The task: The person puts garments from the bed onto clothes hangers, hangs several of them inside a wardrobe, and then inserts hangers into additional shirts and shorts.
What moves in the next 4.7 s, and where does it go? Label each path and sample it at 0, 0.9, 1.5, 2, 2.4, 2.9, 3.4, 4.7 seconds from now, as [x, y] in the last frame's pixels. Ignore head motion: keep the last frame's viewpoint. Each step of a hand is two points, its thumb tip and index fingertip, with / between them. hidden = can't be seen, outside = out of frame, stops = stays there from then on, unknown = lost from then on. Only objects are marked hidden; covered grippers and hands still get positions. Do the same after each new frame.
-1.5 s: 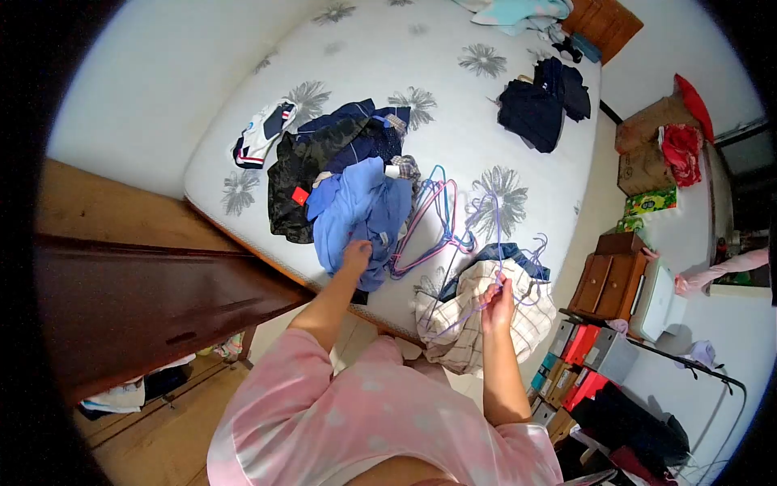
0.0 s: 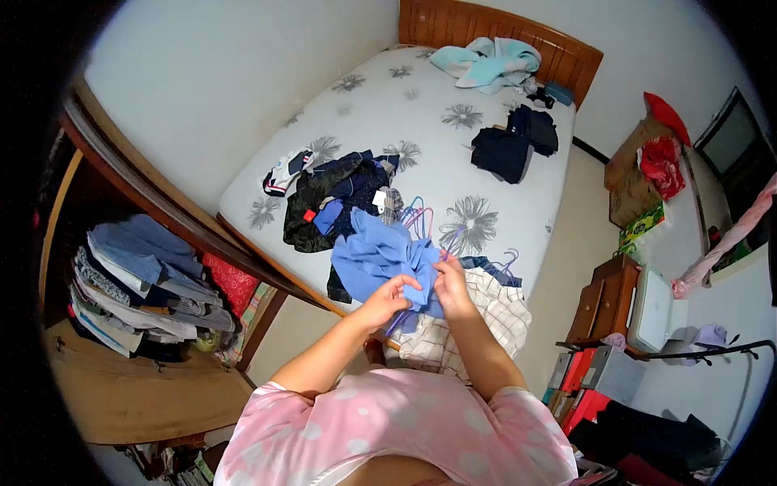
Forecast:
light blue collared shirt: [382, 261] [418, 326] [387, 314] [376, 313] [383, 319] [409, 307] [402, 341] [380, 287]
purple plastic hanger: [442, 258] [511, 282] [526, 309] [448, 333] [449, 323] [491, 328] [486, 329] [410, 252]
left hand: [412, 306]/[421, 286] [409, 311]/[410, 299] [373, 254]/[377, 243] [377, 260]/[379, 250] [386, 272]/[390, 259] [405, 334]/[413, 318] [416, 322]/[415, 299] [380, 247]/[370, 222]
right hand: [435, 264]/[438, 250] [485, 323]/[493, 315] [513, 349]/[512, 332] [449, 350]/[445, 343] [445, 338]/[451, 316] [469, 334]/[470, 317] [461, 348]/[460, 334] [422, 312]/[419, 308]

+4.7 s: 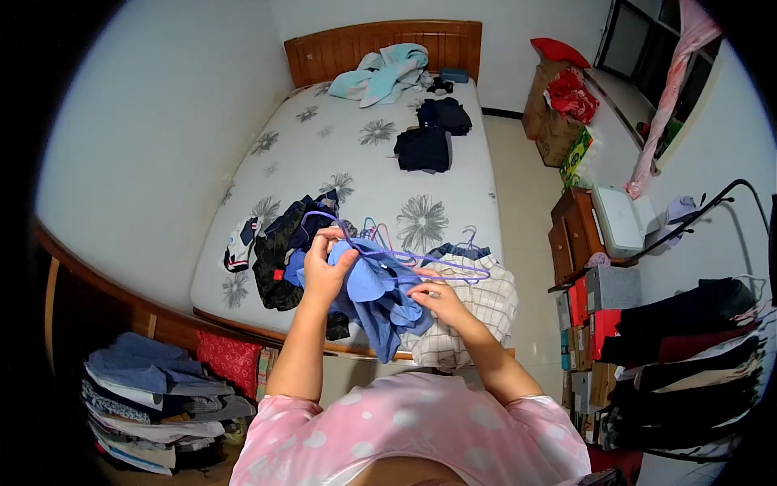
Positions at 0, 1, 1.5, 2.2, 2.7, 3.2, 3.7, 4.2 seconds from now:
light blue collared shirt: [370, 292] [386, 288] [385, 295] [381, 298] [372, 296] [375, 312] [392, 325] [428, 306]
purple plastic hanger: [382, 255] [363, 242] [368, 263] [371, 250] [390, 240] [367, 277] [388, 289] [409, 266]
left hand: [358, 251]/[342, 235] [358, 257]/[350, 253] [363, 272]/[355, 267] [358, 272]/[351, 257] [310, 262]/[309, 258] [326, 288]/[325, 287] [386, 291]/[397, 295] [407, 266]/[413, 274]
right hand: [415, 297]/[411, 295] [458, 286]/[448, 248] [445, 276]/[444, 258] [423, 274]/[431, 263] [435, 258]/[439, 249] [427, 294]/[428, 286] [438, 326]/[439, 320] [468, 292]/[467, 288]

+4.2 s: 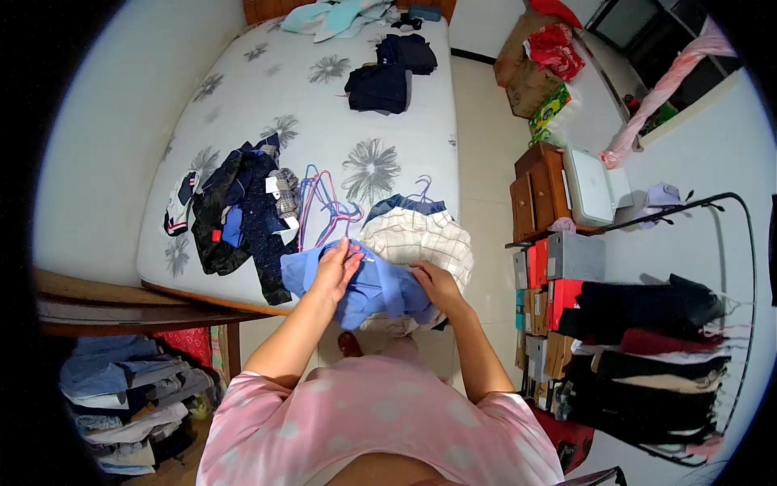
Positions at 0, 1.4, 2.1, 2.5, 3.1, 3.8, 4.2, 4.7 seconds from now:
light blue collared shirt: [368, 287] [373, 254] [332, 376] [285, 451] [198, 472] [117, 398] [100, 395] [82, 389]
purple plastic hanger: [346, 238] [338, 229] [261, 368] [230, 445] [142, 448] [84, 371] hidden hidden
cream checked shirt on hanger: [422, 249] [422, 249] [344, 340] [294, 434] [228, 466] [156, 416] [128, 412] [104, 412]
denim garment on hanger: [407, 205] [397, 202] [299, 324] [250, 426] [181, 443] [138, 400] [109, 388] [81, 376]
left hand: [343, 238]/[351, 246] [341, 236]/[348, 240] [270, 376]/[281, 374] [242, 462]/[238, 447] [164, 473]/[158, 460] [131, 416]/[114, 408] [102, 406]/[89, 399] unknown
right hand: [416, 272]/[414, 265] [423, 203]/[426, 204] [344, 315]/[346, 303] [267, 426]/[271, 419] [166, 448]/[168, 445] [103, 394]/[100, 382] [85, 383]/[85, 378] [70, 375]/[69, 372]

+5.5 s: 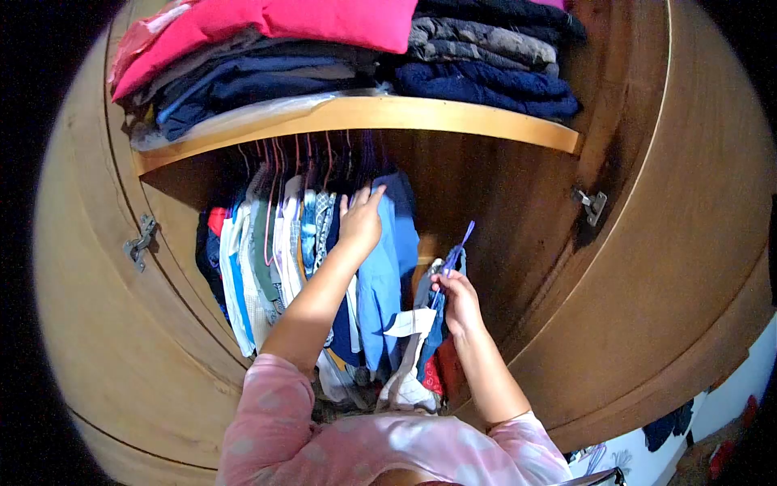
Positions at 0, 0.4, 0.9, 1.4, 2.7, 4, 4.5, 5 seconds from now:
light blue collared shirt: [386, 270] [385, 291] stops
cream checked shirt on hanger: [410, 358] [411, 364] [407, 371] [418, 375] [423, 296] [398, 297] stops
denim garment on hanger: [439, 304] [442, 307] [453, 300] [462, 299] [440, 241] [401, 231] stops
left hand: [373, 210]/[379, 188] [432, 339]/[414, 290] [431, 332]/[428, 301] [452, 327]/[454, 305] [419, 194]/[418, 187] [447, 325]/[451, 313] [512, 439]/[513, 437] outside
right hand: [443, 277]/[443, 271] [445, 270]/[440, 264] [440, 283]/[441, 270] [438, 341]/[469, 311] [440, 219]/[440, 193] [456, 330]/[455, 313] [511, 442]/[518, 430] outside

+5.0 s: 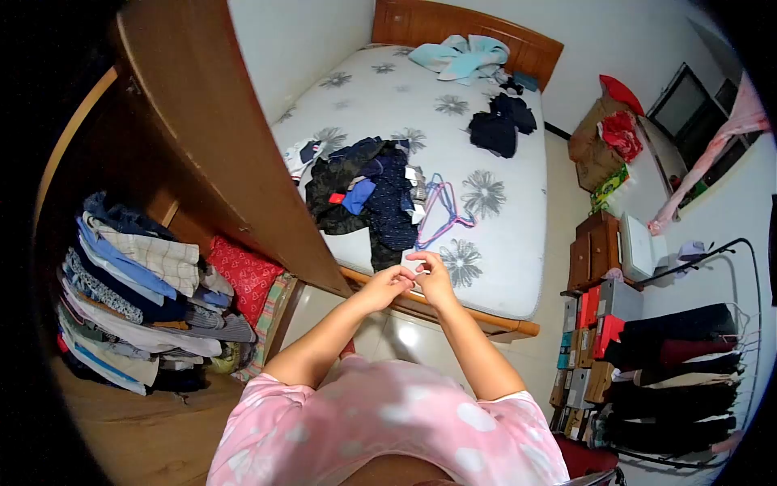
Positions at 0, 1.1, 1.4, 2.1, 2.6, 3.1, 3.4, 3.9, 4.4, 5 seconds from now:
pink plastic hanger: [443, 213] [443, 213] [443, 213] [459, 191] [472, 197] [476, 203] [481, 220] [471, 214] [461, 196] [430, 179]
left hand: [410, 282]/[413, 279] [422, 212]/[423, 215] [412, 211]/[412, 214] [410, 199]/[409, 201] [402, 190]/[403, 192] [409, 180]/[409, 185] [410, 184]/[412, 187] [409, 187]/[411, 190] [399, 189]/[398, 192] [352, 196]/[346, 192]
right hand: [416, 277]/[408, 260] [464, 236]/[462, 230] [446, 236]/[446, 231] [458, 198]/[460, 188] [479, 194]/[480, 191] [487, 203]/[488, 200] [493, 220]/[495, 218] [485, 207]/[480, 217] [477, 188]/[472, 191] [448, 174]/[443, 179]

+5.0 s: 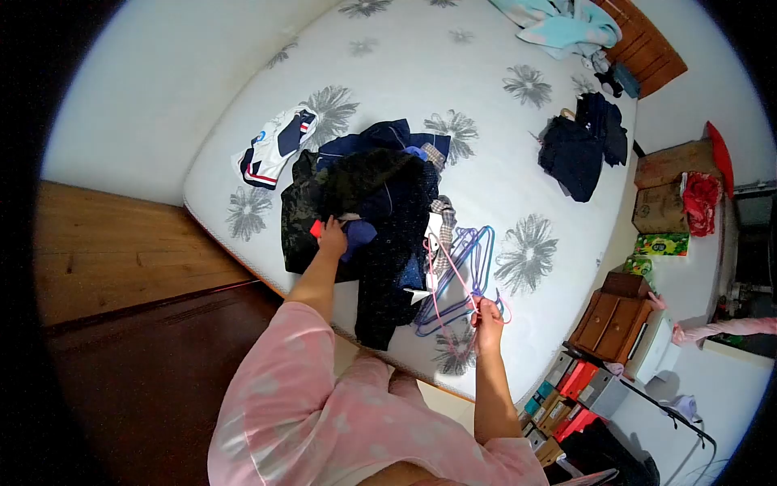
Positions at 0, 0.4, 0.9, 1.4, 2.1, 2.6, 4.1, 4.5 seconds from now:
pink plastic hanger: [456, 286] [465, 307] [533, 355] [546, 347] [569, 394] [519, 466] [530, 470] [557, 467]
dark camouflage garment with red tag: [318, 204] [342, 208] [463, 393] [470, 426] [482, 414] outside outside outside
left hand: [342, 234]/[336, 222] [350, 204]/[344, 196] [431, 370]/[420, 356] [499, 456]/[511, 444] [435, 380]/[426, 358] outside [486, 481]/[499, 470] outside
right hand: [486, 299]/[475, 300] [489, 318]/[482, 315] [539, 383]/[533, 364] [532, 392]/[534, 380] [565, 417]/[572, 400] [479, 485]/[508, 478] outside outside

